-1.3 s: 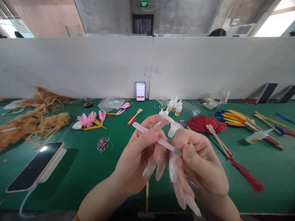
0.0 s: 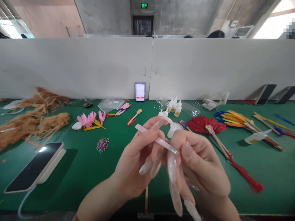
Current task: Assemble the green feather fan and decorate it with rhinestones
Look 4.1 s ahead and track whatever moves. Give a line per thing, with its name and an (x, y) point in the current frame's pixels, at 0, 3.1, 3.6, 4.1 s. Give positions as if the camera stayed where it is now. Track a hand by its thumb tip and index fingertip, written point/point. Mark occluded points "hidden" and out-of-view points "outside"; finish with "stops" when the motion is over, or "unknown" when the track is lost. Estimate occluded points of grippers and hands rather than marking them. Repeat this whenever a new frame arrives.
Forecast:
pink tweezers: (156, 139) (86, 205) (88, 210) (119, 172)
left hand: (161, 127)/(164, 127) (160, 190)/(172, 188) (168, 177)/(157, 206) unknown
right hand: (181, 142)/(174, 163) (174, 151)/(174, 182) (176, 158)/(174, 184) (179, 156)/(184, 190)

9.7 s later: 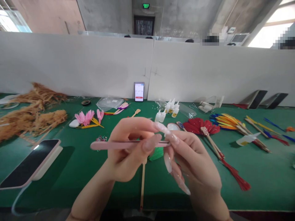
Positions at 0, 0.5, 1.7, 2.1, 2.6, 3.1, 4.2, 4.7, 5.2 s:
pink tweezers: (130, 145) (139, 137) (134, 138) (133, 134) (132, 132) (137, 135) (145, 139) stops
white glue bottle with yellow label: hidden hidden (170, 128) (178, 117) (176, 114) (186, 103) (180, 76) (176, 86) (179, 84)
left hand: (150, 139)/(152, 129) (149, 130)/(153, 122) (134, 137)/(137, 129) (135, 132)/(136, 127) (133, 129)/(134, 125) (137, 131)/(139, 126) (144, 135)/(148, 130) (146, 137)/(149, 132) (146, 137)/(150, 133)
right hand: (168, 133)/(168, 161) (172, 130)/(171, 158) (169, 130)/(169, 127) (176, 123)/(173, 125) (183, 118)/(175, 103) (185, 111)/(190, 91) (169, 95)/(173, 46) (161, 80)/(167, 73) (196, 43)/(167, 63)

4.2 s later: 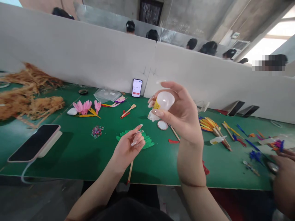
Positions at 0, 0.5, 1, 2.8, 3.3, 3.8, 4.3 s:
white glue bottle with yellow label: (161, 104) (161, 104) (163, 102) (171, 108) (165, 111) (191, 111) (182, 107)
right hand: (154, 113)/(160, 87) (152, 101)/(158, 94) (173, 85)/(159, 86) (197, 76)/(160, 103) (190, 71)/(175, 102) (207, 59)/(214, 98) (184, 59)/(194, 84)

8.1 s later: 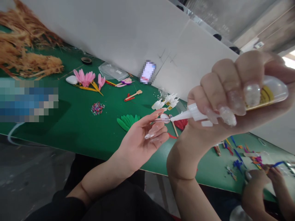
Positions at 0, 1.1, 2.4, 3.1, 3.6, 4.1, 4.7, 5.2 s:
pink tweezers: (159, 120) (156, 120) (160, 122) (161, 122) (187, 91) (215, 87) (177, 88) (177, 94)
white glue bottle with yellow label: (235, 103) (230, 102) (238, 104) (241, 108) (200, 127) (163, 134) (186, 127) (190, 131)
left hand: (158, 115)/(162, 114) (155, 114)/(158, 113) (159, 116)/(163, 115) (160, 116)/(164, 115) (194, 88)/(207, 85) (224, 91)/(234, 87) (185, 92)/(192, 90) (186, 99)/(190, 97)

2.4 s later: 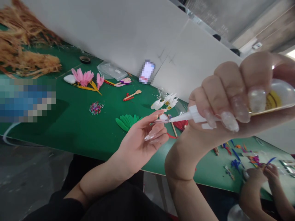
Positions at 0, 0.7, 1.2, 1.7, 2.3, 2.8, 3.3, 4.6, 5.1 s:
pink tweezers: (159, 122) (160, 122) (186, 91) (214, 87) (176, 88) (176, 94) (186, 96) (190, 103) (168, 93)
white glue bottle with yellow label: (237, 104) (240, 108) (199, 127) (162, 134) (185, 127) (189, 131) (189, 136) (200, 128) (203, 135)
left hand: (158, 116)/(162, 115) (159, 116)/(163, 115) (193, 88)/(206, 85) (223, 92)/(234, 87) (184, 92)/(191, 89) (185, 99)/(189, 97) (193, 99)/(198, 100) (197, 104)/(204, 105) (175, 95)/(179, 96)

